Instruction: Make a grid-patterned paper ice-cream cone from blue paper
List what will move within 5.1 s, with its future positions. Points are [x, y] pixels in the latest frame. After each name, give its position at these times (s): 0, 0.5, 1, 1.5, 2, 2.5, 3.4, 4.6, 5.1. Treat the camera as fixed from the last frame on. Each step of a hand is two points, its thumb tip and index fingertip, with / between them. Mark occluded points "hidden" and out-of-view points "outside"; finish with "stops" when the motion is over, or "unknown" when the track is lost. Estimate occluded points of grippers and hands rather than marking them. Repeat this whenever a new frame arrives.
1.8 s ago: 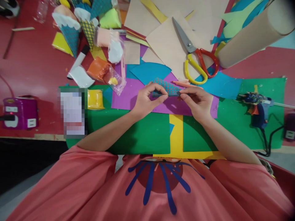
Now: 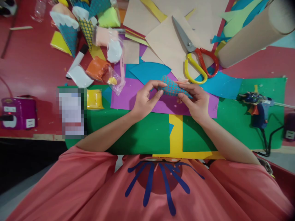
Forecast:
blue grid-patterned paper cone: [171, 87] [170, 86] [168, 84] [167, 83] [166, 82] [165, 84] [164, 85] [170, 82] [174, 92]
left hand: [164, 90]/[165, 86] [162, 88]/[163, 82] [160, 86]/[160, 79] [158, 85]/[158, 81] [157, 83]/[156, 80] [155, 81]/[155, 79] [154, 81]/[154, 79] [164, 91]/[163, 83] [170, 99]/[171, 90]
right hand: [178, 95]/[177, 87] [182, 93]/[179, 89] [182, 96]/[181, 93] [182, 93]/[182, 93] [188, 90]/[182, 89] [183, 95]/[181, 94] [181, 97]/[178, 97] [186, 91]/[186, 89] [232, 108]/[231, 101]

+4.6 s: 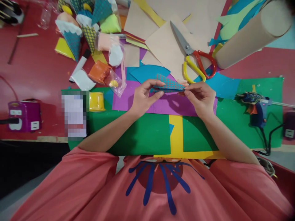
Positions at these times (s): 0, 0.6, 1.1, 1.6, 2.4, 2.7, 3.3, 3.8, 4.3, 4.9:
blue grid-patterned paper cone: [169, 83] [173, 93] [173, 94] [172, 94] [172, 95] [172, 95] [171, 93] [169, 89] [168, 87] [169, 85]
dark blue hot glue gun: [258, 106] [258, 106] [258, 104] [273, 107] [195, 82] [196, 81] [203, 84] [209, 87] [196, 97] [193, 103]
long plain blue paper offcut: [224, 86] [224, 86] [224, 86] [224, 82] [214, 67] [216, 66] [219, 85] stops
left hand: [164, 93]/[162, 85] [169, 100]/[170, 92] [169, 101]/[171, 93] [169, 99]/[169, 91] [171, 104]/[172, 92] [173, 104]/[171, 89] [166, 101]/[169, 87] [167, 97]/[167, 85] stops
right hand: [184, 92]/[185, 90] [231, 108]/[229, 101] [249, 115]/[255, 111] [251, 119]/[254, 116] [188, 96]/[190, 93] [188, 96]/[192, 93] unknown

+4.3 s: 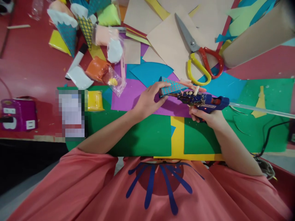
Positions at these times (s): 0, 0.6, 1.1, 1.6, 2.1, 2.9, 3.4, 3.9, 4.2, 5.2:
blue grid-patterned paper cone: [171, 87] [172, 85] [172, 85] [171, 85] [171, 84] [169, 83] [169, 82] [168, 81] stops
dark blue hot glue gun: [204, 101] [199, 107] [198, 107] [200, 106] [202, 105] [207, 103] [211, 101] [214, 100] [215, 99] [219, 97]
left hand: [169, 97]/[170, 86] [168, 98]/[170, 85] [167, 98]/[171, 86] [168, 97]/[170, 85] [167, 96]/[169, 84] [167, 95]/[167, 82] [167, 95]/[167, 81] [166, 95]/[165, 80] [165, 94]/[163, 80] [164, 93]/[163, 79]
right hand: [189, 109]/[191, 112] [185, 112]/[191, 114] [185, 112]/[192, 116] [186, 111]/[192, 114] [186, 110]/[193, 114] [189, 107]/[194, 112] [192, 106]/[196, 112] [195, 103]/[197, 109] [195, 104]/[199, 108] [199, 101]/[203, 109]

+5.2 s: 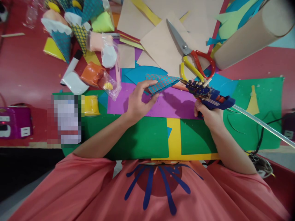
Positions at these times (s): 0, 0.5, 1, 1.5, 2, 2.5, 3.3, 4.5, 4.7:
blue grid-patterned paper cone: [159, 83] [159, 82] [158, 82] [159, 82] [160, 83] [166, 88] [166, 89] [166, 93] [166, 93]
dark blue hot glue gun: [211, 98] [212, 96] [212, 96] [213, 94] [228, 88] [249, 114] [245, 115] stops
left hand: [159, 96]/[156, 82] [159, 95]/[155, 82] [158, 95]/[154, 82] [157, 95]/[153, 82] [158, 96]/[155, 83] [162, 99]/[159, 86] [165, 100]/[161, 84] [156, 91]/[162, 92] [155, 92]/[162, 93]
right hand: [193, 102]/[197, 110] [194, 101]/[199, 109] [195, 101]/[201, 109] [196, 100]/[201, 108] [209, 94]/[207, 95] [252, 115]/[253, 117] [171, 96]/[171, 93] [172, 99]/[171, 100] [172, 99]/[169, 98]

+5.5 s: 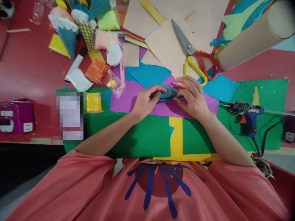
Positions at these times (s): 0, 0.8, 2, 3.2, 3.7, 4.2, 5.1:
blue grid-patterned paper cone: [169, 93] [168, 92] [168, 91] [169, 112] [167, 111] stops
left hand: [160, 91]/[166, 93] [162, 92]/[167, 94] [165, 98]/[166, 94] [169, 105]/[171, 102] [167, 100]/[170, 96] [171, 101]/[164, 104] [169, 98]/[164, 104]
right hand: [174, 99]/[174, 97] [175, 97]/[173, 97] [174, 96]/[173, 97] [171, 101]/[167, 90] [173, 106]/[176, 104] [170, 105]/[172, 107] [171, 103]/[173, 107]

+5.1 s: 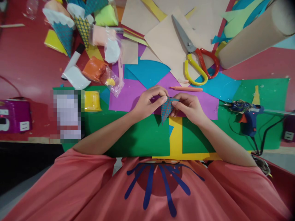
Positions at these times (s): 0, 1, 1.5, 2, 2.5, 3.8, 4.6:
blue grid-patterned paper cone: [166, 108] [166, 109] [166, 109] [166, 109] [169, 99] [173, 92] [176, 90]
left hand: [169, 96]/[163, 103] [166, 97]/[162, 103] [166, 97]/[162, 103] [167, 98]/[162, 104] [171, 103]/[171, 87] [168, 98]/[173, 92] [164, 92]/[167, 87]
right hand: [170, 102]/[173, 106] [169, 102]/[172, 106] [168, 102]/[172, 106] [167, 104]/[169, 105] [172, 94]/[175, 98] [174, 94]/[173, 94] [178, 91]/[179, 93]

